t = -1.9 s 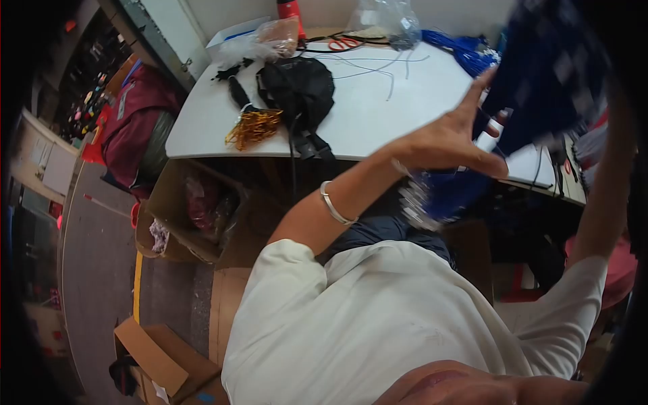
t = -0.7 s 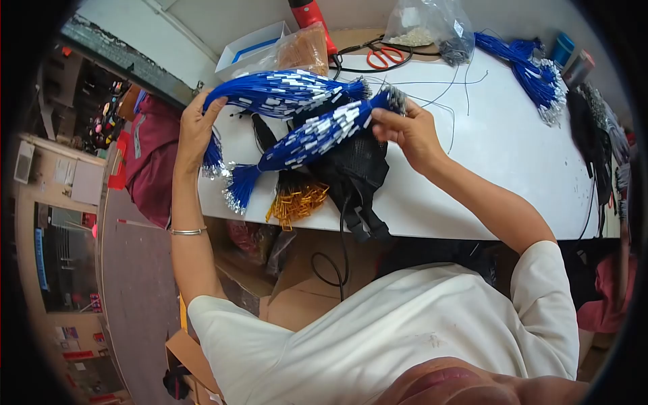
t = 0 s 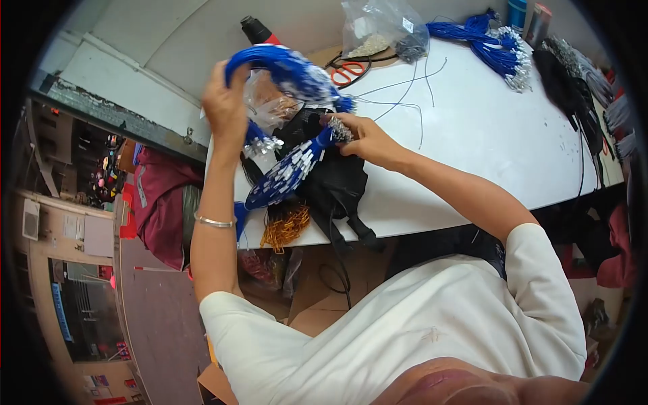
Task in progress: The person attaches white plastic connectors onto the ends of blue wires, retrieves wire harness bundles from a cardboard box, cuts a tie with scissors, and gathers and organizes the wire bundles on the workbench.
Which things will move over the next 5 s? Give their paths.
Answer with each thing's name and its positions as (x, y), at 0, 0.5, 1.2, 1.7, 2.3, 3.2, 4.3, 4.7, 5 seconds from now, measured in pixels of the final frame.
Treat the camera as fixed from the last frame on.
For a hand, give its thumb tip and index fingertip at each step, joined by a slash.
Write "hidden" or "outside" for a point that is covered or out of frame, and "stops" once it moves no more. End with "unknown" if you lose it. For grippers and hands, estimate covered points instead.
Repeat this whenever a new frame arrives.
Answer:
blue wire bundle with white sleeves: (286, 69) (298, 103) (282, 106) (290, 106) (294, 90) (315, 68) (314, 81) stops
left hand: (258, 67)/(248, 67) (266, 107)/(260, 110) (241, 110)/(235, 117) (250, 107)/(245, 113) (264, 80)/(248, 77) (291, 51)/(276, 50) (335, 103)/(335, 100) (345, 124)/(345, 121) (345, 121)/(344, 121)
right hand: (340, 144)/(324, 124) (355, 156)/(342, 140) (332, 108)/(330, 98) (346, 115)/(334, 101) (346, 118)/(341, 111) (355, 117)/(351, 110) (353, 114)/(352, 115) stops

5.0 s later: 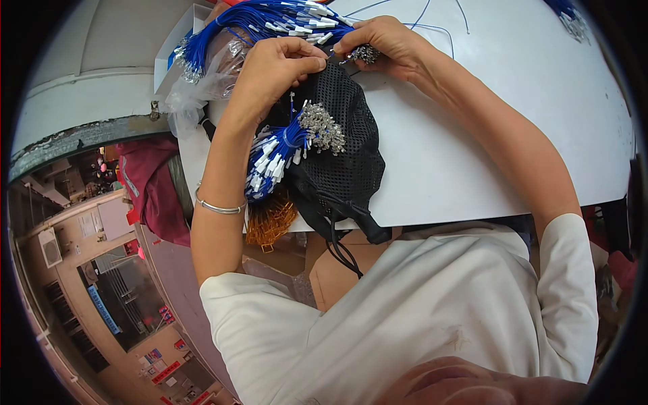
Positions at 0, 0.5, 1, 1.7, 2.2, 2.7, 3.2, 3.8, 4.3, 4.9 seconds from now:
blue wire bundle with white sleeves: (263, 17) (263, 17) (262, 22) outside hidden hidden hidden hidden hidden (571, 151)
blue wire bundle with white sleeves: (273, 157) (273, 157) (289, 154) (117, 201) (148, 119) (199, 47) (213, 40) stops
left hand: (322, 64)/(322, 63) (317, 65)/(315, 66) (307, 155)/(301, 119) (51, 187)/(54, 187) unknown
right hand: (334, 46)/(334, 45) (334, 48)/(335, 38) (337, 33)/(337, 30) outside unknown

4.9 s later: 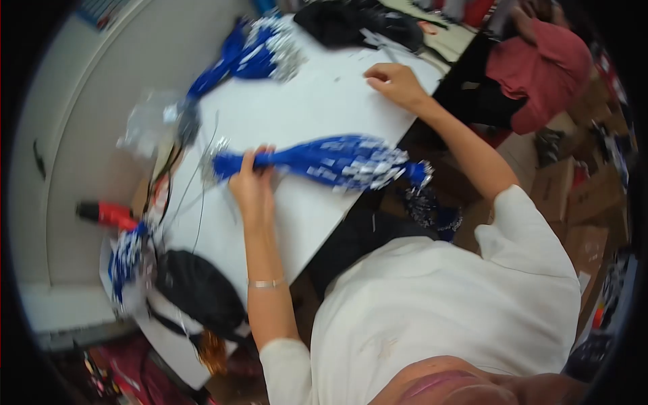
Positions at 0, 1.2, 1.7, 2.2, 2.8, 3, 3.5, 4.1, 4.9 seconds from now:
blue wire bundle with white sleeves: (324, 162) (256, 159) (313, 157) (317, 164) (311, 166) (311, 167) (311, 167) (317, 172) (302, 164)
orange-handled scissors: (160, 192) (164, 198) (180, 146) (306, 127) (299, 132) (296, 138) (291, 147) (290, 147) (301, 118)
left hand: (250, 152)/(257, 151) (251, 158)/(265, 161) (244, 156)/(255, 155) (239, 157)/(249, 152) (239, 158)/(246, 153) (239, 157)/(247, 153) (238, 158)/(248, 154) (241, 157)/(252, 153) (237, 155)/(244, 150)
right hand: (376, 79)/(372, 76) (159, 202)/(157, 195) (162, 141)/(168, 149) (288, 126)/(296, 137) (280, 134)/(295, 142) (276, 147)/(290, 147) (270, 160)/(287, 154) (271, 164)/(282, 150) (285, 128)/(278, 115)

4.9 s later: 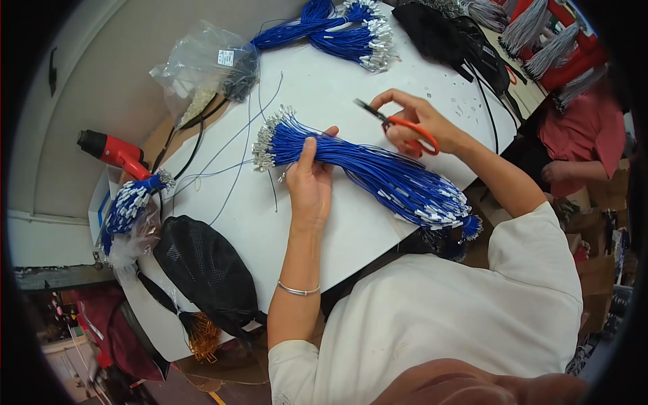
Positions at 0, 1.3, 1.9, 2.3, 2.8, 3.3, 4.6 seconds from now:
orange-handled scissors: (403, 130) (416, 102) stops
blue wire bundle with white connectors: (346, 43) (346, 51) (353, 55) (361, 49) (345, 65) stops
left hand: (310, 139)/(318, 135) (293, 53)/(295, 60) (302, 45)/(294, 46) (295, 48)/(294, 52) (299, 47)/(306, 48) (310, 56)/(314, 53) (365, 14)/(364, 14)
right hand: (387, 134)/(376, 113) (329, 42)/(336, 37) (334, 55)/(340, 46) (333, 40)/(336, 45) (330, 45)/(330, 43) (349, 43)/(351, 42) outside

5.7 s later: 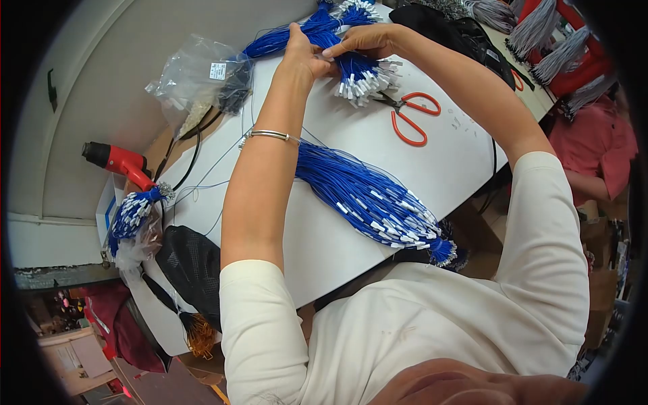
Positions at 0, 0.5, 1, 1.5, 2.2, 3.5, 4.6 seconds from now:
blue wire bundle with white connectors: (354, 67) (356, 63) (361, 63) (344, 74) (334, 75) (331, 87) (325, 90)
left hand: (292, 28)/(324, 42) (328, 30)/(335, 40) (338, 53)/(330, 58) (328, 62)/(328, 66) (301, 61)/(310, 65) (319, 65)/(295, 70) (279, 78)/(294, 96)
right hand: (320, 57)/(330, 61) (330, 52)/(332, 54) (327, 72)/(327, 71) (327, 66)/(330, 68) (321, 59)/(329, 65) (348, 61)/(338, 67) (353, 87)/(345, 88)

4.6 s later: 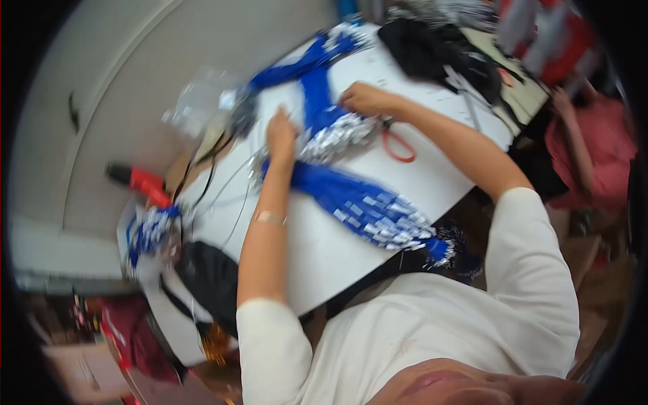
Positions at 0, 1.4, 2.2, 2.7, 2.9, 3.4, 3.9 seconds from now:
left hand: (280, 103)/(295, 119) (322, 93)/(324, 96) (342, 69)/(346, 75) (324, 53)/(333, 60) (302, 58)/(310, 59) (252, 108)/(253, 108) (225, 148)/(225, 158)
right hand: (346, 106)/(340, 108) (329, 85)/(329, 97) (335, 98)/(346, 99) (321, 55)/(319, 63) (304, 67)/(304, 74) (349, 65)/(340, 62) (440, 45)/(436, 44)

